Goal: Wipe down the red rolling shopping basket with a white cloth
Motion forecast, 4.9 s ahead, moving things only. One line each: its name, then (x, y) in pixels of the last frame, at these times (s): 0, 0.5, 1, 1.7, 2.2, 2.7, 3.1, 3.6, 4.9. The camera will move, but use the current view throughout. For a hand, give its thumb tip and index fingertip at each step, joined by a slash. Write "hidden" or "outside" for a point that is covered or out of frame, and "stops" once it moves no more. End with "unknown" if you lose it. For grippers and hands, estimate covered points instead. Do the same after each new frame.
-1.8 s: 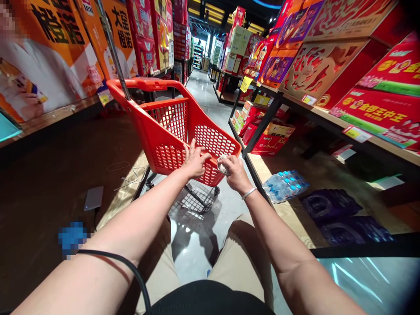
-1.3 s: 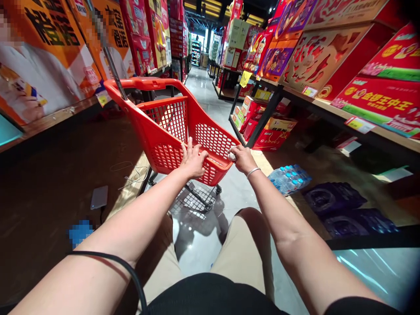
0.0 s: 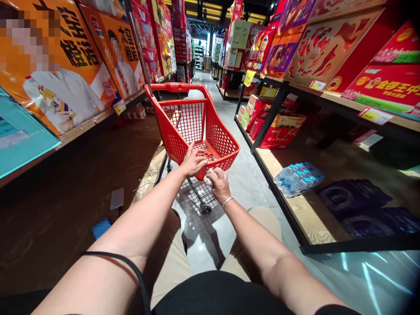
red rolling shopping basket: (194, 136) (193, 135) (191, 132) (189, 137) (189, 135) (185, 136) (182, 136) (183, 133) (187, 139)
white cloth: (209, 179) (221, 172) (213, 160) (207, 185) (214, 180) (216, 159) (198, 167) (205, 180) (205, 163)
left hand: (206, 162)/(206, 163) (205, 162)/(206, 164) (208, 173)/(210, 163) (193, 173)/(198, 164) (194, 173)/(196, 165) (189, 177)/(191, 168) (188, 180)/(190, 164) (194, 178)/(196, 165) (194, 174)/(198, 161)
right hand: (213, 180)/(205, 175) (225, 178)/(219, 170) (219, 165)/(211, 157) (211, 185)/(203, 182) (217, 181)/(210, 178) (221, 166)/(213, 154) (201, 168)/(195, 163) (209, 180)/(203, 177) (208, 161)/(199, 160)

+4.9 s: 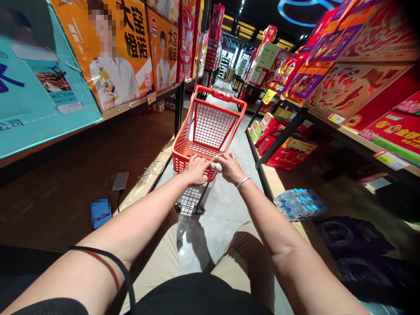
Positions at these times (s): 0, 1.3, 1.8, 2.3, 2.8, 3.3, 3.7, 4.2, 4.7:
red rolling shopping basket: (206, 140) (207, 140) (207, 140) (207, 144) (210, 150) (213, 149) (215, 148) (215, 146) (216, 143)
white cloth: (217, 166) (216, 161) (210, 171) (221, 154) (231, 148) (214, 160) (220, 158) (227, 144) (227, 147)
left hand: (205, 174)/(211, 164) (199, 174)/(203, 168) (195, 176)/(206, 168) (195, 178)/(195, 174) (197, 182)/(192, 180) (198, 180)/(193, 176) (202, 182)/(198, 173) (203, 184)/(202, 167) (202, 183)/(203, 164)
right hand: (221, 165)/(213, 163) (218, 160)/(212, 155) (213, 174)/(206, 168) (224, 154)/(219, 151) (233, 148)/(230, 146) (218, 159)/(212, 156) (225, 158)/(217, 154) (232, 147)/(222, 141) (220, 149)/(224, 147)

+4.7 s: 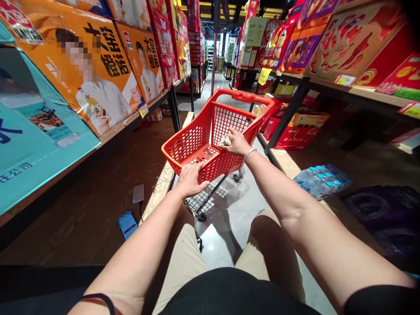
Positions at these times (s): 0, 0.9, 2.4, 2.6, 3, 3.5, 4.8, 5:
red rolling shopping basket: (214, 140) (219, 140) (221, 142) (221, 141) (221, 140) (219, 141) (222, 147) (225, 147)
white cloth: (226, 141) (211, 161) (208, 188) (220, 167) (222, 164) (233, 153) (250, 130) (245, 136)
left hand: (208, 182)/(205, 163) (198, 176)/(203, 165) (199, 178)/(205, 165) (200, 178)/(206, 165) (201, 179)/(205, 165) (201, 179)/(206, 165) (203, 168)/(206, 166) (199, 165)/(202, 164)
right hand: (219, 145)/(224, 142) (209, 168)/(205, 158) (212, 191)/(206, 184) (223, 175)/(219, 164) (214, 165)/(224, 159) (232, 157)/(233, 148) (251, 134)/(248, 130) (246, 138)/(245, 135)

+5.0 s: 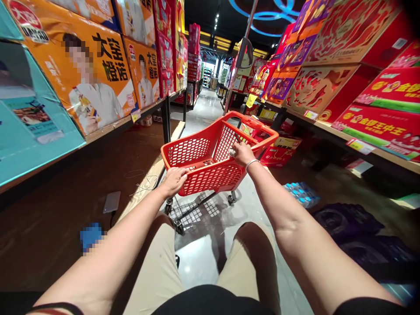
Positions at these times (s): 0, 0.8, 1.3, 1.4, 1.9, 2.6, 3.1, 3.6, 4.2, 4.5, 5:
red rolling shopping basket: (214, 159) (220, 159) (222, 160) (222, 160) (222, 161) (221, 160) (222, 161) (221, 162) (219, 161) stops
white cloth: (232, 151) (209, 179) (210, 185) (213, 186) (226, 172) (216, 188) (220, 176) (223, 167) (231, 165) (223, 179) (234, 168)
left hand: (187, 175)/(190, 174) (191, 177)/(197, 164) (191, 179)/(197, 165) (191, 179)/(198, 165) (192, 180)/(198, 166) (194, 182)/(198, 166) (194, 182)/(199, 168) (190, 178)/(196, 167) (203, 175)/(207, 162) stops
right hand: (233, 153)/(233, 150) (206, 190)/(202, 188) (214, 189)/(207, 182) (215, 192)/(208, 189) (228, 177)/(225, 166) (215, 192)/(211, 190) (222, 178)/(219, 170) (225, 169)/(219, 164) (233, 167)/(230, 162) (220, 182)/(217, 179) (233, 172)/(229, 164)

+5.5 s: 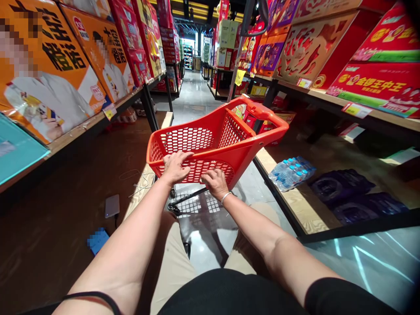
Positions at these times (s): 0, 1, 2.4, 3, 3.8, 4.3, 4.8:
white cloth: (205, 179) (224, 168) (270, 133) (247, 137) (230, 157) (230, 166) (239, 148)
left hand: (188, 166)/(193, 155) (193, 162)/(194, 153) (203, 156)/(206, 153) (201, 154)/(205, 152) (203, 155)/(205, 150) stops
right hand: (206, 180)/(201, 177) (220, 178)/(217, 167) (263, 137)/(258, 133) (247, 140)/(242, 134) (233, 166)/(226, 155) (234, 167)/(227, 163) (243, 156)/(237, 149)

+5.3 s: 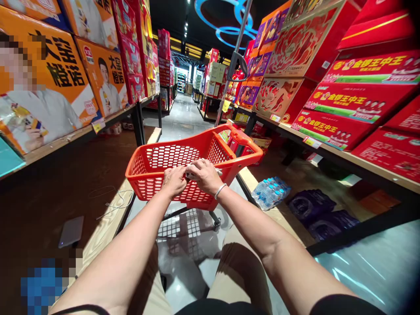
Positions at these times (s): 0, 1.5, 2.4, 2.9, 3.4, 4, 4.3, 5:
red rolling shopping basket: (192, 169) (187, 167) (180, 172) (176, 181) (175, 180) (178, 178) (183, 176) (184, 174)
white cloth: (190, 174) (201, 203) (213, 159) hidden hidden (236, 153) (240, 151) (241, 145)
left hand: (187, 176)/(191, 172) (202, 161)/(203, 163) (197, 172)/(198, 174) (196, 179)/(195, 182) (194, 178)/(194, 182) (189, 174)/(193, 166) (211, 174)/(215, 172) (213, 176)/(212, 172)
right hand: (195, 174)/(187, 170) (195, 214)/(193, 217) (214, 169)/(211, 164) unknown

